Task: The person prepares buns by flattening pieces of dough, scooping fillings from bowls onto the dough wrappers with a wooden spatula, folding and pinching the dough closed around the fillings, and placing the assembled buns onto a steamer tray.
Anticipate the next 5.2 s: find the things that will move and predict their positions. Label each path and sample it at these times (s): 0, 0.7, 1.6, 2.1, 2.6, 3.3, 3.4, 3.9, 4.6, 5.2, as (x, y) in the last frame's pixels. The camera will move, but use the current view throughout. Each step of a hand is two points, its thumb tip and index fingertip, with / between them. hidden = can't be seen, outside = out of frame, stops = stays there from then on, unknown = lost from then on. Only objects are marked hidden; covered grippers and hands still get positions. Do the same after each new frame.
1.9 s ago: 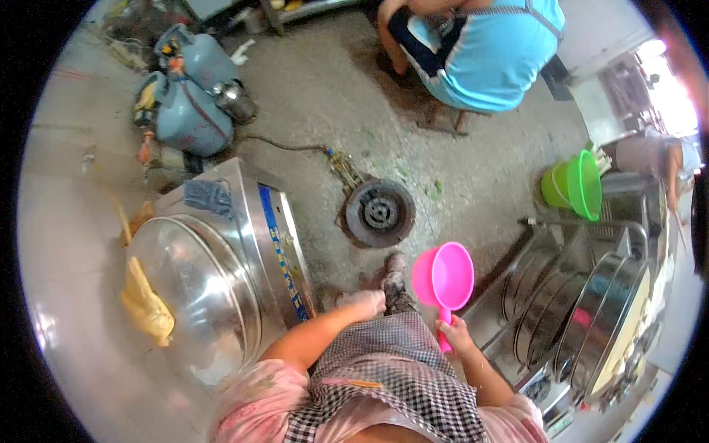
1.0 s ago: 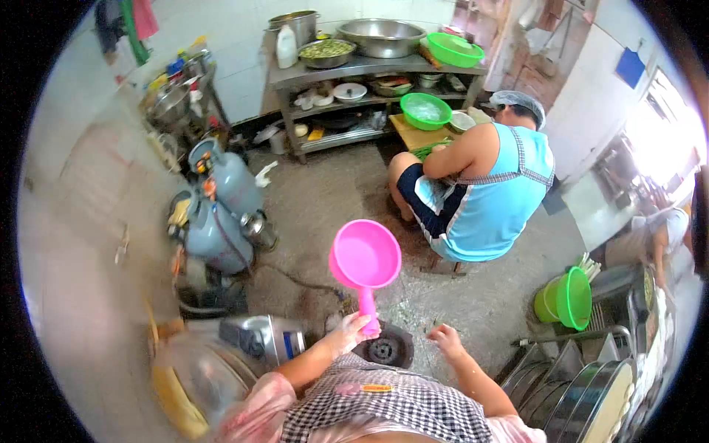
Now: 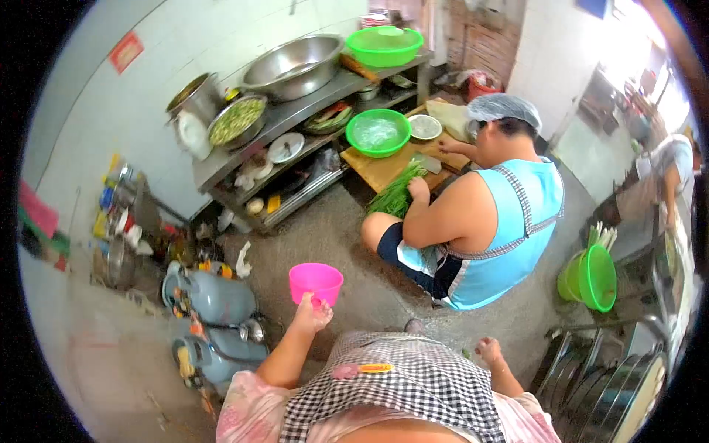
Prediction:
pink plastic water scoop: (316, 285) (388, 122) hidden hidden hidden hidden hidden hidden hidden hidden
left hand: (312, 290)/(319, 295) (368, 160)/(365, 170) (615, 403)/(622, 402) unknown
right hand: (478, 344)/(478, 345) (466, 407)/(462, 406) unknown

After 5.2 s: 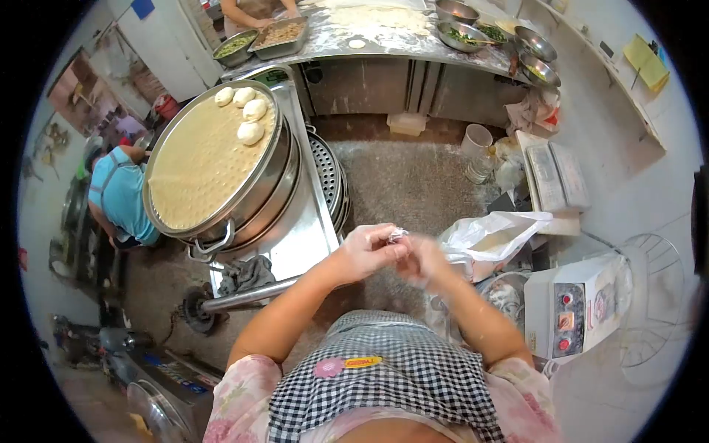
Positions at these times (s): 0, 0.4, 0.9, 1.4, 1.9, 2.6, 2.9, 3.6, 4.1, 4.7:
round dough wrapper: (357, 43) (357, 43) (357, 43) (357, 43) (357, 43) hidden hidden hidden (383, 44) (377, 44)
crumpled piece of clear plastic: (398, 236) (418, 251) (384, 209) (347, 169) (365, 115) hidden hidden hidden hidden hidden
left hand: (405, 250)/(405, 252) (414, 244)/(418, 249) (382, 213)/(381, 209) (343, 169)/(338, 167) (360, 108)/(358, 108) (378, 47)/(373, 40) (396, 50)/(400, 45) (402, 44)/(400, 42) (383, 37)/(381, 40) (414, 39)/(411, 33)
right hand: (413, 225)/(400, 234) (432, 236)/(423, 253) (387, 217)/(386, 222) (343, 168)/(345, 171) (428, 92)/(423, 86) (434, 68)/(434, 68) (424, 55)/(423, 56) (414, 44)/(407, 43) (414, 44)/(417, 47) (426, 46)/(425, 47)

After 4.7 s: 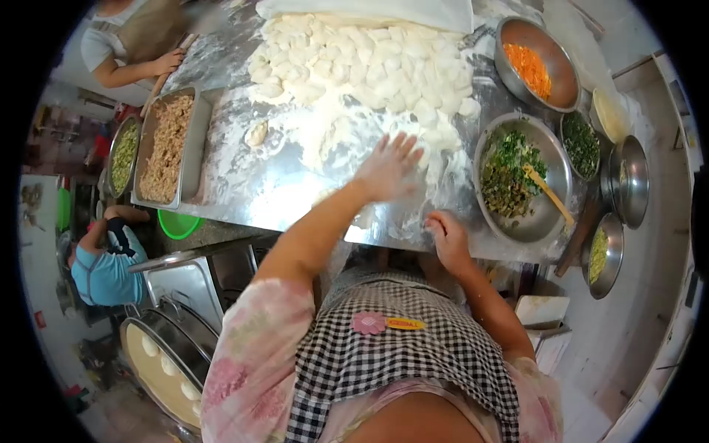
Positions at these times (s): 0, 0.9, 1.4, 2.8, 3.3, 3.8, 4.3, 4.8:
round dough wrapper: (325, 199) (332, 208) (369, 212) (491, 194) (491, 156) (425, 179) stops
wooden spatula: (549, 195) (549, 195) (549, 195) (553, 188) (561, 193) (580, 242) (580, 220) (578, 199)
dark brown wooden stick: (578, 235) (578, 235) (578, 235) (578, 235) (578, 235) (578, 235) (576, 236) (560, 204)
left hand: (415, 180)/(417, 146) (324, 202)/(311, 199) (373, 201)/(377, 190) (501, 196)/(492, 184) (499, 164)/(491, 150) (413, 180)/(419, 170) (490, 179)/(484, 158) (476, 181)/(471, 160)
right hand: (434, 222)/(431, 215) (426, 226)/(425, 231) (392, 201)/(387, 197) (558, 213)/(554, 213) (567, 221)/(560, 220) (567, 257)/(572, 255) (562, 272)/(567, 269) (579, 217)/(583, 206)

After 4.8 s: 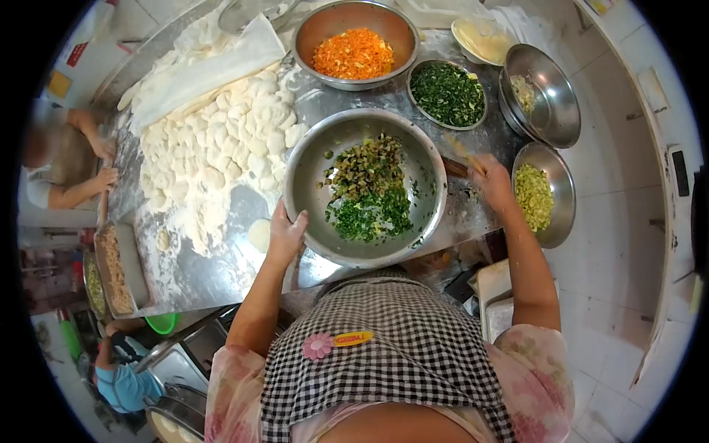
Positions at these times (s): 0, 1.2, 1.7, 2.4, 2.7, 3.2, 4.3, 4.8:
round dough wrapper: (260, 235) hidden (264, 237) (292, 218) (282, 214) (280, 216) stops
large steel bowl of mixed vegetable filling: (366, 188) (379, 181) stops
wooden spatula: (465, 155) (409, 177) (330, 207) (366, 165) (359, 202) (375, 199) (371, 173) (360, 179)
left hand: (305, 211)/(298, 192) (261, 212)/(247, 198) (262, 231)/(251, 235) (313, 217)/(315, 203) (303, 210)/(304, 201) (304, 205)/(302, 200) stops
right hand: (472, 176)/(474, 160) (418, 209)/(414, 195) (355, 235)/(347, 224) (381, 204)/(376, 195) (383, 218)/(380, 206) (404, 210)/(397, 200) (387, 191)/(381, 180) (381, 192)/(376, 182)

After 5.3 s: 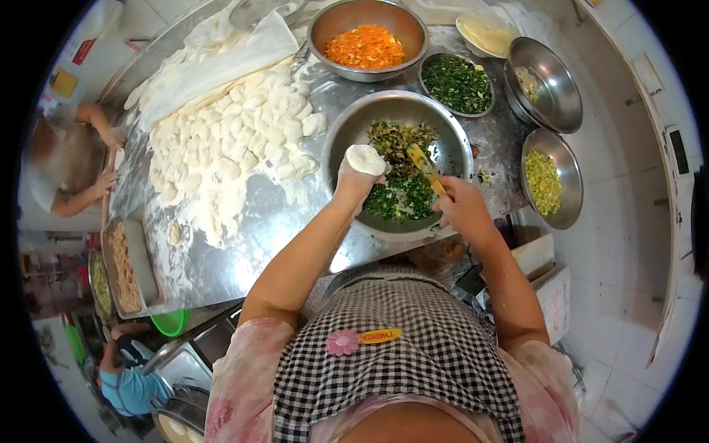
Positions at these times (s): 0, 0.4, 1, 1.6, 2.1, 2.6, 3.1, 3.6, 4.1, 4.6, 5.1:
round dough wrapper: (366, 159) (383, 157) (382, 154) (384, 157) (379, 152) (383, 156) (382, 144) (380, 148) (391, 132) (404, 157) (369, 155)
wooden spatula: (427, 169) (413, 173) (419, 160) (411, 175) (404, 150) (411, 169) (397, 153) (400, 159) (445, 119) (406, 130) (397, 157)
left hand: (384, 163)/(379, 155) (384, 161)/(372, 149) (390, 161)/(369, 143) (388, 165)/(372, 141) (388, 160)/(368, 132) (389, 164)/(373, 135) (392, 149)/(377, 122) (386, 153)/(376, 129) (413, 144)/(391, 109) (424, 192)/(424, 125) (387, 177)/(387, 146)
right hand: (440, 197)/(433, 182) (420, 190)/(416, 187) (433, 176)/(426, 163) (426, 190)/(416, 175) (424, 170)/(414, 155) (428, 178)/(417, 168) (423, 184)/(408, 157) (420, 178)/(406, 165) (435, 164)/(429, 141) (443, 164)/(429, 125) (449, 177)/(429, 161)

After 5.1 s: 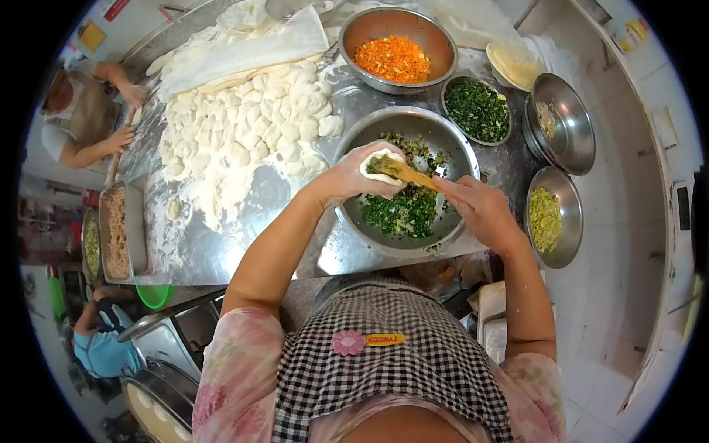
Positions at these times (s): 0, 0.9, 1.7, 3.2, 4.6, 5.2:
round dough wrapper: (381, 167) (369, 205) (327, 213) (397, 244) (410, 243) (408, 248)
wooden spatula: (408, 174) hidden (450, 211) stops
left hand: (395, 192)/(400, 161) (389, 217)/(386, 176) (345, 210)/(347, 206) (384, 208)/(405, 217) (401, 216)/(415, 223) (401, 221)/(413, 226)
right hand: (455, 202)/(439, 183) (394, 209)/(393, 194) (338, 219)/(328, 206) (409, 255)/(408, 244) (490, 200)/(488, 199) (469, 231)/(469, 224)

